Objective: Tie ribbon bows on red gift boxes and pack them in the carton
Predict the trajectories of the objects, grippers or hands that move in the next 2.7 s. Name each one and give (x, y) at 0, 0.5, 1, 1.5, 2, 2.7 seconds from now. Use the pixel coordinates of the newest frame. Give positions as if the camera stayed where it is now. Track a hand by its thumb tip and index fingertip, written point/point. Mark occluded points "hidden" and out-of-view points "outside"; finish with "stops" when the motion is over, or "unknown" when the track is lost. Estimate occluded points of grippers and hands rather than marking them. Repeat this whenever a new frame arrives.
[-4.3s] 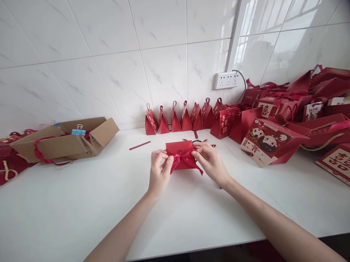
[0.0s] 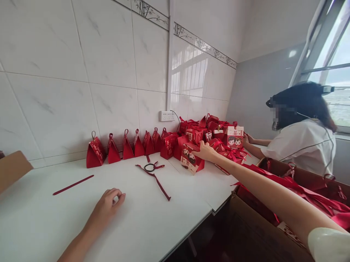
cream-topped cartoon couple gift box: (190, 156) (166, 157) (117, 186) (130, 207) (132, 206) (134, 203)
left hand: (125, 194)/(119, 203) (137, 193)/(136, 192) (97, 179)/(94, 180) (132, 190)/(119, 205) (131, 189)/(128, 197) (127, 188)/(128, 192)
right hand: (191, 151)/(200, 145) (179, 143)/(179, 141) (148, 175)/(149, 169) (135, 178)/(142, 188) (134, 183)/(133, 183) (137, 182)/(137, 179)

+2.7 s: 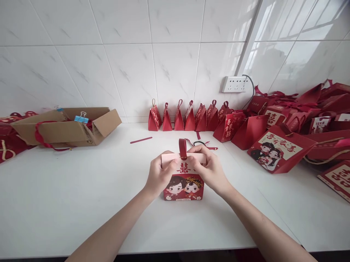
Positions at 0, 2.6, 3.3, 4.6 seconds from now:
cream-topped cartoon couple gift box: (184, 177) (187, 176) (182, 208) (169, 196)
right hand: (188, 156)/(189, 153) (186, 159)/(188, 161) (178, 176)/(178, 182) (181, 168)/(171, 169)

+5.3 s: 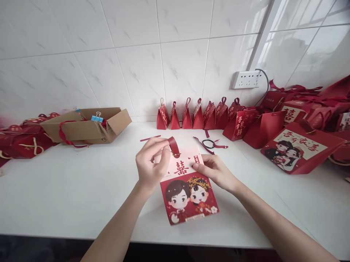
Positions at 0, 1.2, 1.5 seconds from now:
cream-topped cartoon couple gift box: (187, 186) (237, 184) (228, 165)
left hand: (165, 147)/(172, 145) (152, 141)/(155, 148) (168, 148)/(168, 153)
right hand: (191, 165)/(191, 172) (199, 154)/(197, 163) (207, 145)/(205, 152)

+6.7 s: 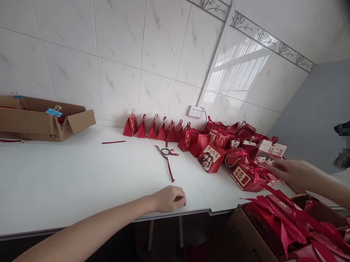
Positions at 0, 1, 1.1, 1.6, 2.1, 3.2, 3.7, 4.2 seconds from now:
red bride-and-groom gift box: (211, 157) (136, 162) (136, 162) (139, 164) (141, 166) (143, 166) (150, 158) (156, 152)
left hand: (182, 197)/(181, 204) (133, 139)/(134, 141) (134, 138)/(135, 141) (138, 141)/(139, 143) (142, 144)/(142, 146) (142, 148)/(140, 145) (151, 160)/(157, 149) (155, 163)/(150, 147)
right hand: (251, 153)/(253, 156) (148, 146)/(145, 148) (148, 147)/(144, 145) (145, 152)/(140, 148) (147, 150)/(145, 148) (151, 152)/(152, 143) unknown

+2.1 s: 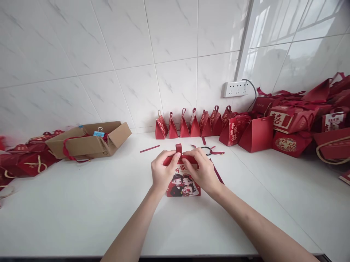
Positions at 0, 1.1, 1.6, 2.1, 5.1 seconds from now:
red bride-and-groom gift box: (183, 178) (185, 176) (191, 165) (196, 155) outside
left hand: (178, 152)/(179, 154) (180, 156)/(176, 152) (195, 173)/(198, 154) (200, 175)/(189, 153) unknown
right hand: (185, 158)/(183, 156) (191, 160)/(190, 147) unknown

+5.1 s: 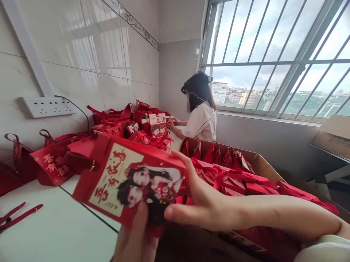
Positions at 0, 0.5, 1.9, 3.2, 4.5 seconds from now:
red bride-and-groom gift box: (134, 186) (195, 140) hidden hidden hidden
left hand: (160, 195)/(152, 173) (133, 215)/(141, 210) (69, 252)/(78, 257) unknown
right hand: (167, 217)/(169, 151) (193, 131)/(200, 125) (156, 147)/(161, 144) unknown

